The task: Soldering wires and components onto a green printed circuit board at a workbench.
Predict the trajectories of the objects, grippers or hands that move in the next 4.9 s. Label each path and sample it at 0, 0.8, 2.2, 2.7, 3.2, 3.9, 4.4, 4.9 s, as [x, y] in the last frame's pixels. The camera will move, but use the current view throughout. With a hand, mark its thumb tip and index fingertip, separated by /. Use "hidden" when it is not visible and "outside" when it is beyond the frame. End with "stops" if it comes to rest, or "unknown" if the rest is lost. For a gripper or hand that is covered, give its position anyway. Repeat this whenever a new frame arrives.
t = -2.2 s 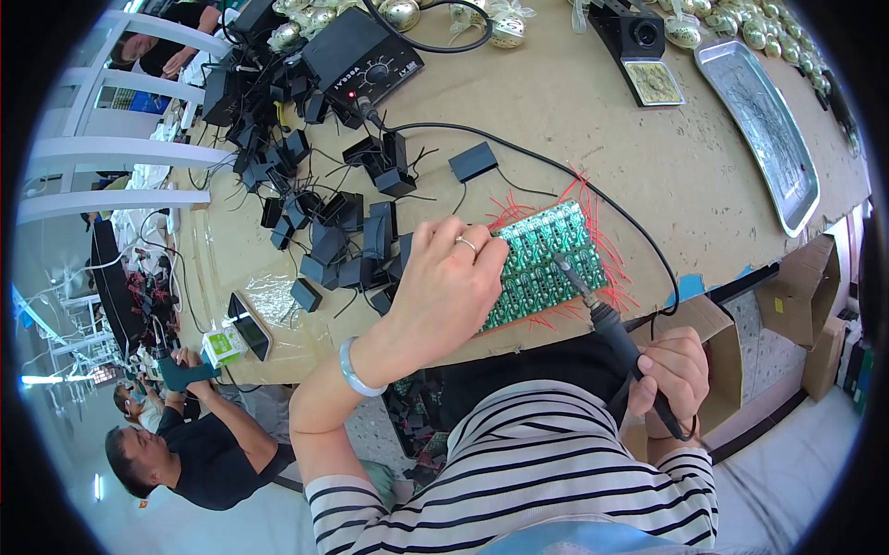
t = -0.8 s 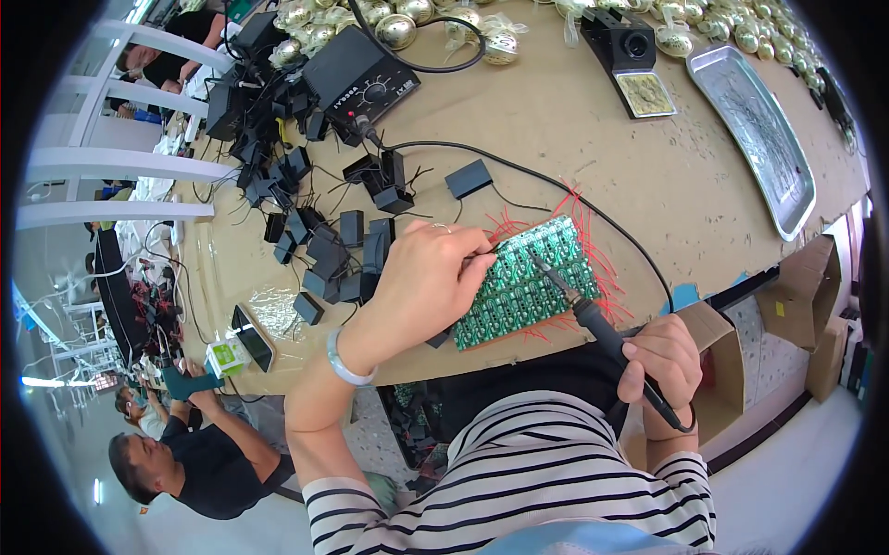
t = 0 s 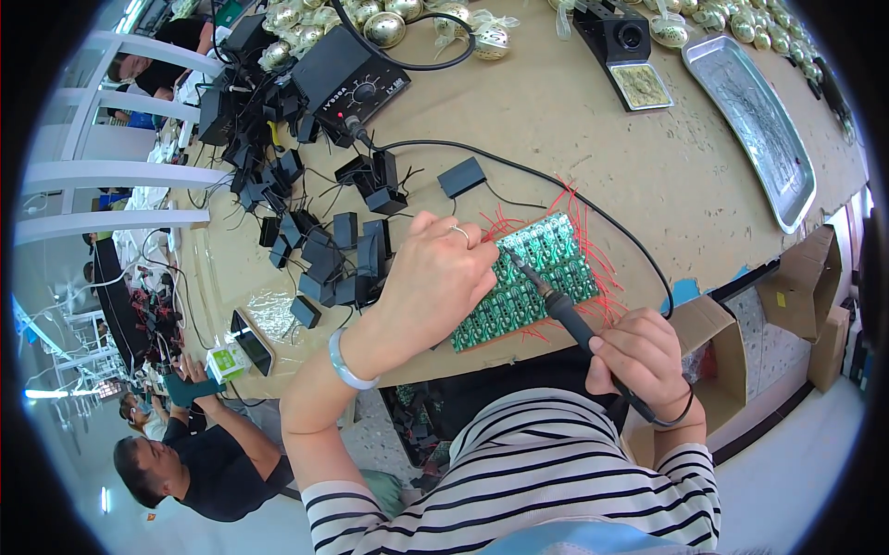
soldering iron: [572, 322] [609, 332] [579, 344] [575, 348] [619, 343] [618, 345] [600, 321] [584, 318]
black box component with wires: hidden hidden [406, 264] [407, 261] [407, 260] [442, 253] hidden hidden
black box component with wires: [386, 201] [386, 201] [386, 201] [386, 201] [386, 201] [411, 203] [431, 205] [432, 206]
left hand: [484, 270]/[483, 262] [482, 267]/[478, 263] [486, 296]/[494, 276] [490, 294]/[496, 275] [488, 289]/[494, 276] [413, 181]/[408, 156] [465, 255]/[502, 225] [485, 257]/[503, 238]
right hand: [595, 344]/[598, 340] [635, 365]/[641, 356] [605, 369]/[609, 364] [591, 382]/[600, 374] [638, 386]/[648, 372] [649, 391]/[655, 376] [629, 351]/[633, 345] [607, 342]/[612, 338]

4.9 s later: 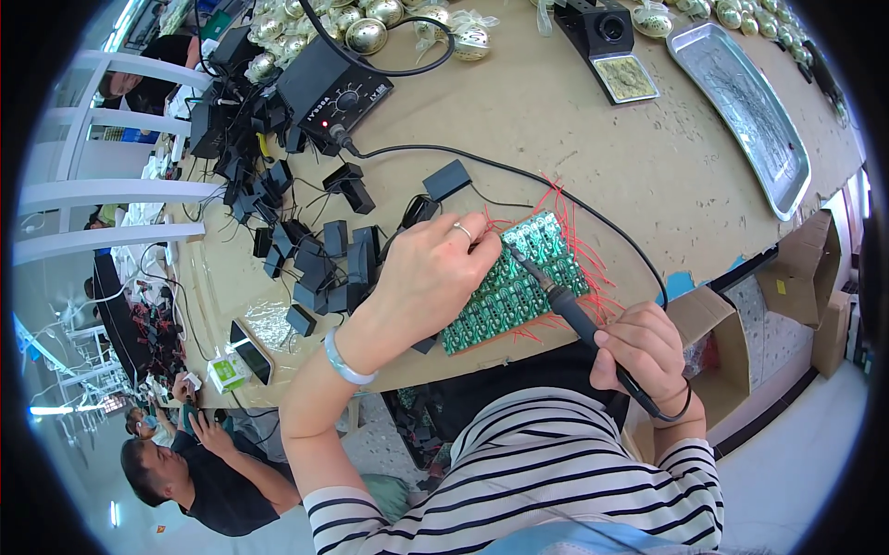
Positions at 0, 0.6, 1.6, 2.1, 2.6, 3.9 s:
soldering iron: [575, 316] [579, 315] [612, 324] [608, 332] [599, 339] [611, 341]
left hand: [473, 259]/[490, 239] [475, 263]/[482, 247] [471, 260]/[472, 252] [446, 254]/[451, 230] [462, 261]/[467, 248] [501, 271]/[500, 266]
right hand: [599, 340]/[604, 336] [604, 339]/[604, 336] [639, 355]/[644, 348] [636, 362]/[641, 355] [625, 367]/[632, 360] [631, 380]/[641, 367]

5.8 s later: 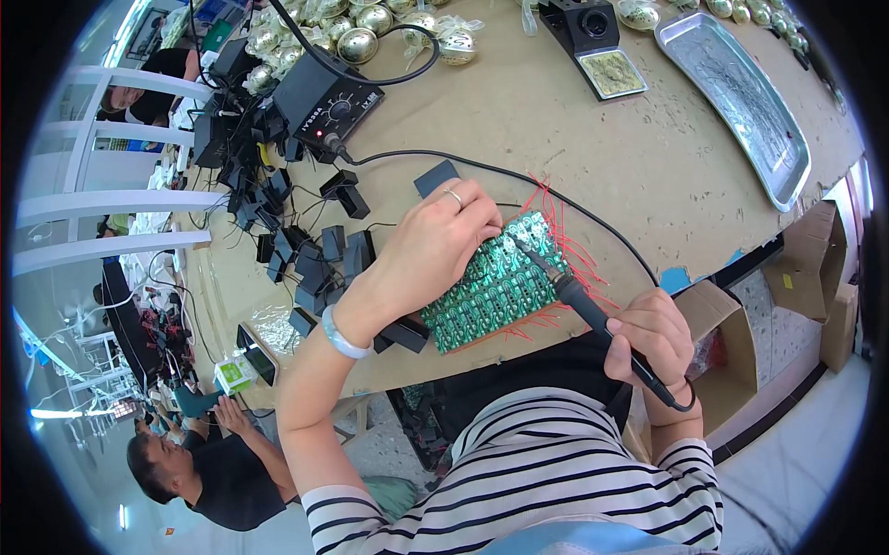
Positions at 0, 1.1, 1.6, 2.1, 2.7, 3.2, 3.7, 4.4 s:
soldering iron: [583, 305] [613, 321] [610, 325] [612, 328] [596, 339] [586, 333] [596, 334] [606, 336]
left hand: [493, 231]/[491, 224] [485, 233]/[488, 224] [414, 240]/[435, 219] [439, 256]/[453, 250] [491, 261]/[505, 254] [496, 256]/[500, 249] stops
right hand: [616, 326]/[620, 325] [639, 352]/[646, 343] [637, 355]/[642, 347] [639, 356]/[642, 350] [625, 365]/[628, 359] [610, 358]/[613, 354] [618, 368]/[622, 362] [629, 372]/[636, 362]

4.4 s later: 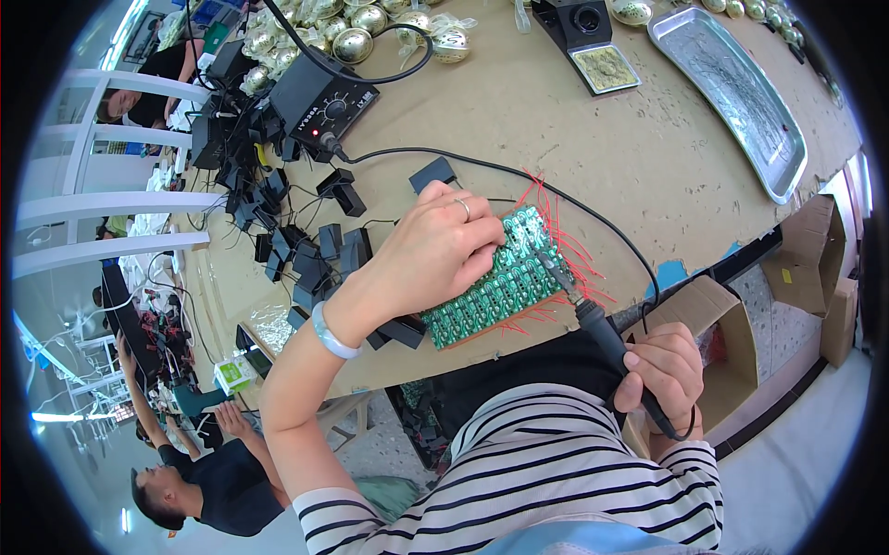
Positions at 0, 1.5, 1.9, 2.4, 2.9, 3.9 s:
soldering iron: [600, 330] [594, 341] [576, 340] [577, 330] [563, 339] [610, 333]
left hand: [484, 250]/[491, 242] [457, 265]/[469, 255] [473, 267]/[478, 259] stops
right hand: [624, 365]/[631, 355] [620, 375]/[626, 365] [604, 368]/[605, 358] [606, 357]/[606, 349] [584, 372]/[588, 366] [627, 376]/[638, 365]

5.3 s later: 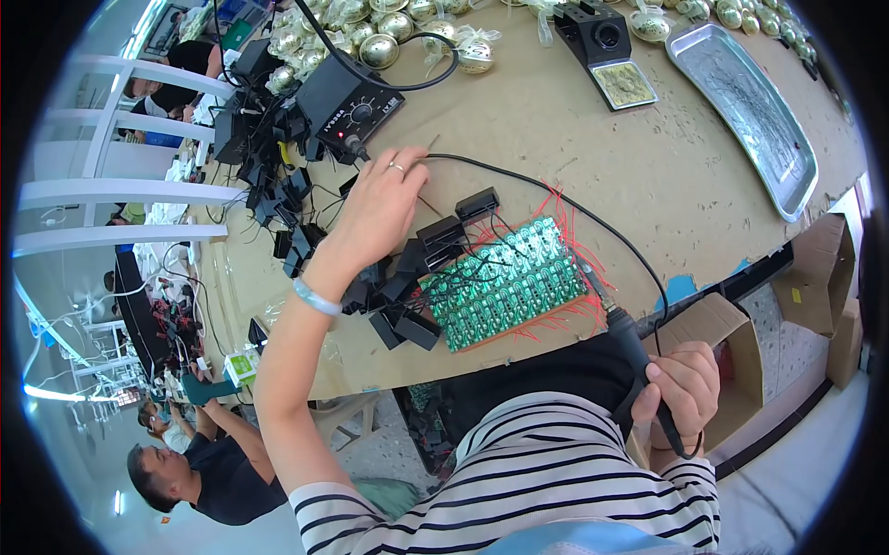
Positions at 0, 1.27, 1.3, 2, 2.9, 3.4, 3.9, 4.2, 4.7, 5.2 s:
soldering iron: [629, 343] [622, 319] [621, 316] [597, 303] [624, 323] [632, 319] [617, 334] [609, 330] [602, 332] [639, 331]
left hand: [419, 198]/[423, 175] [503, 234]/[514, 228] [503, 236]/[515, 228] [506, 231]/[499, 231] [499, 239]/[517, 218] [387, 247]/[391, 225] [497, 250]/[528, 229] [512, 256]/[526, 249] [519, 256]/[526, 245] [524, 254]/[524, 245]
right hand: [646, 380]/[652, 370] [645, 345]/[650, 341] [644, 342]/[649, 339] [620, 327]/[624, 324] [646, 353]/[651, 347] [653, 351]/[660, 345] [642, 363]/[646, 357] [632, 355]/[636, 350] [624, 359]/[626, 355] [659, 369]/[665, 361]

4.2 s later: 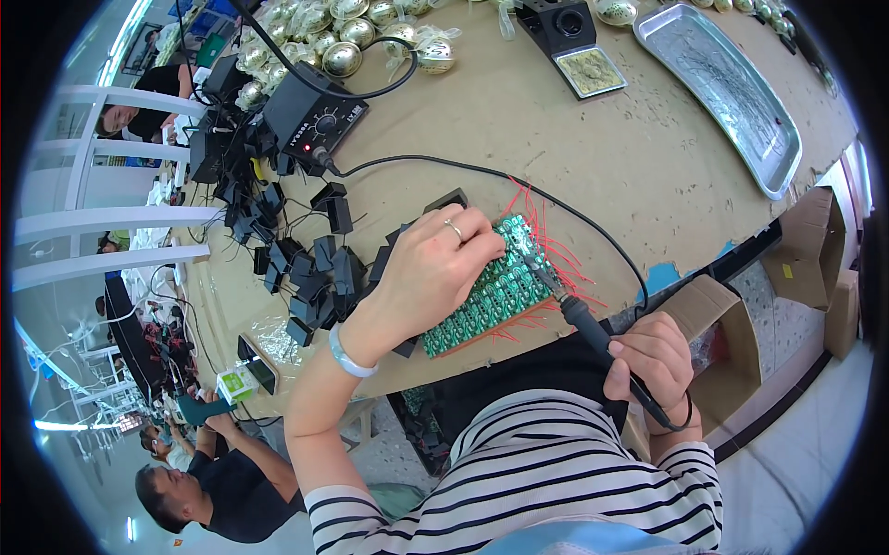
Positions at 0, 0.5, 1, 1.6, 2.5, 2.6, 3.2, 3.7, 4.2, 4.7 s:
soldering iron: [588, 326] [581, 329] [618, 325] [624, 325] [602, 306] [601, 303] [585, 296] [590, 312] [616, 309] [631, 307]
left hand: [483, 257]/[495, 250] [489, 256]/[495, 246] [494, 254]/[494, 245] [322, 242]/[297, 230] [480, 225]/[500, 209] [480, 226]/[497, 210] [484, 227]/[489, 217] [484, 227]/[487, 218] [486, 226]/[491, 217] [405, 225]/[356, 175]
right hand: [613, 351]/[616, 346] [605, 355]/[606, 351] [642, 364]/[648, 355] [651, 364]/[656, 353] [628, 332]/[635, 329] [626, 329]/[634, 326] [609, 320]/[612, 318] [610, 344]/[615, 337] [639, 341]/[645, 334] [653, 341]/[660, 335]

